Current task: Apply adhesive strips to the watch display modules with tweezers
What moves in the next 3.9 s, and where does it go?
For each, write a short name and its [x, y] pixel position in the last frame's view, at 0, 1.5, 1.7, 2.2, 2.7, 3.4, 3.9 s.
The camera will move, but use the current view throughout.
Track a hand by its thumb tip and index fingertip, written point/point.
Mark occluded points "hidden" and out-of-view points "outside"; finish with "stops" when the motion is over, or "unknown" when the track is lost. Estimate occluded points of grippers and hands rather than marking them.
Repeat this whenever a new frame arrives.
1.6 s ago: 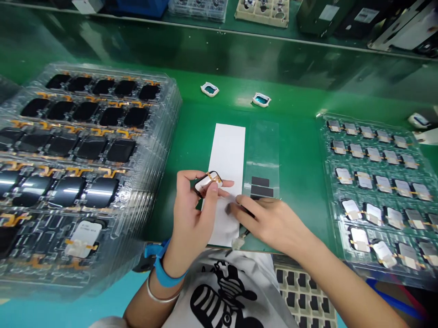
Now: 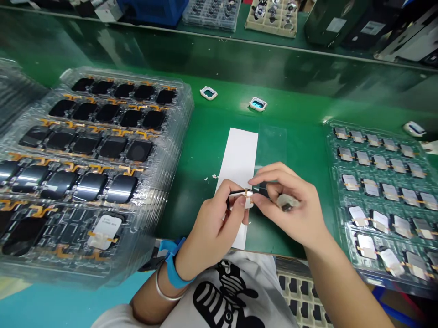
black tweezers wrapped with tape: [275, 200] [282, 189] [282, 190] [287, 198] [284, 197] [283, 202] [284, 195]
left hand: [244, 195]/[246, 204] [237, 191]/[234, 195] [239, 191]/[236, 195] [242, 189]/[237, 193] [241, 190]/[239, 187] [247, 194]/[243, 185] [242, 191]/[240, 194]
right hand: [252, 193]/[251, 186] [245, 188]/[245, 196] [245, 191]/[247, 197] [245, 191]/[252, 199] [244, 190]/[249, 196] [248, 191]/[250, 198] [244, 192]/[250, 198]

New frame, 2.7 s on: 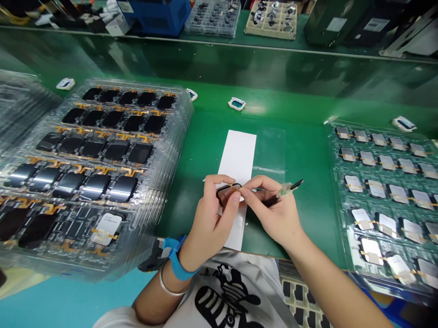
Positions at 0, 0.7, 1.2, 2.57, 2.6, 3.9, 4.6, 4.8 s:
left hand: [235, 190]/[233, 187] [240, 194]/[237, 186] [236, 191]/[235, 195] [240, 196]/[235, 193] [241, 196]/[235, 194] [235, 194]/[241, 195] [240, 195]/[237, 196] [238, 194]/[234, 199]
right hand: [237, 190]/[244, 197] [242, 191]/[244, 198] [237, 192]/[244, 198] [241, 191]/[245, 199] [241, 191]/[244, 199] [245, 195]/[247, 200] [239, 200]/[247, 203] [240, 199]/[246, 204]

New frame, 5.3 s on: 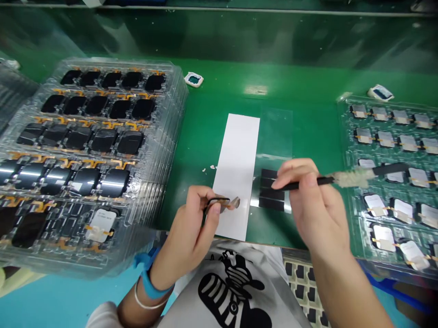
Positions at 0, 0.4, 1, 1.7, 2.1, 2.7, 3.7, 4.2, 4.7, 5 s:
watch display module with orange flex cable: [216, 203] [220, 215] [215, 200] [222, 193] [231, 195] [235, 196] [233, 193] stops
black tweezers wrapped with tape: [332, 179] [303, 226] [321, 218] [327, 232] [339, 218] [340, 214] [303, 212] [301, 209] [302, 211] [303, 213]
small gray adhesive strip: [235, 202] [235, 201] [240, 205] [245, 206] [251, 209] [257, 198] [238, 196] [237, 196] [237, 195] hidden
left hand: [218, 205]/[218, 202] [222, 218]/[225, 210] [218, 198]/[216, 198] [242, 203]/[221, 180] [245, 208]/[232, 180] [239, 192]/[237, 189] [233, 184]/[234, 189] [233, 183]/[234, 187] [232, 186]/[232, 188] [237, 188]/[232, 189]
right hand: [299, 172]/[273, 190] [259, 212]/[263, 211] [271, 205]/[288, 210] [280, 216]/[300, 219] [287, 208]/[304, 208] [296, 196]/[317, 203] [270, 196]/[286, 202] stops

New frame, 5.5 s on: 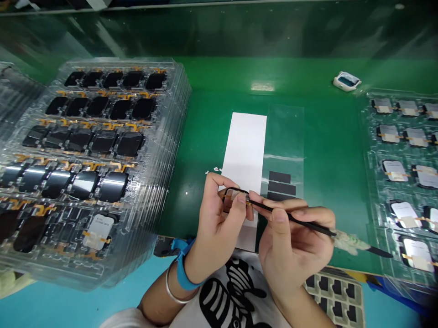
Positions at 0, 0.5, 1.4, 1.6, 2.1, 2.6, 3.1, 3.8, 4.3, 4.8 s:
watch display module with orange flex cable: [235, 198] [236, 197] [236, 201] [229, 199] [237, 203] [237, 208] [231, 208] [22, 246] [58, 241] [58, 241]
black tweezers wrapped with tape: [323, 230] [327, 236] [333, 235] [348, 231] [347, 234] [346, 233] [344, 228] [317, 230] [354, 239] [305, 221]
white backing paper sheet: [242, 173] [242, 173] [242, 173] [242, 173] [242, 173] [242, 173] [242, 173] [242, 173] [242, 173] [242, 185]
left hand: [244, 190]/[236, 194] [246, 192]/[237, 194] [249, 194]/[235, 195] [239, 197]/[231, 193] [241, 204]/[240, 192] [249, 207]/[240, 207] [236, 206]/[233, 210] [14, 228]/[33, 223] [6, 322]/[36, 297] [232, 249]/[249, 237]
right hand: [274, 209]/[295, 216] [274, 211]/[296, 223] [284, 214]/[308, 221] [302, 211]/[322, 216] [290, 206]/[304, 208] [285, 205]/[299, 207] [288, 204]/[300, 204] [281, 212]/[296, 209] [296, 207]/[305, 194] [289, 211]/[276, 192]

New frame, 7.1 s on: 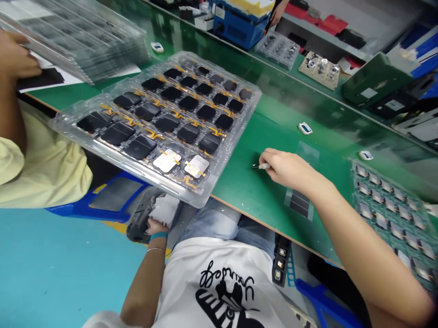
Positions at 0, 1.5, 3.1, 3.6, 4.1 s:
black tweezers wrapped with tape: [264, 166] [253, 177] [265, 200] [263, 208] [165, 229]
small white paper scraps: [254, 166] [243, 177] hidden hidden hidden
left hand: [183, 199]/[183, 195] [188, 208]/[194, 206] unknown
right hand: [267, 165]/[262, 168] [246, 174]/[247, 174] [249, 187]/[260, 198] [250, 192]/[260, 203] [168, 236]/[167, 239]

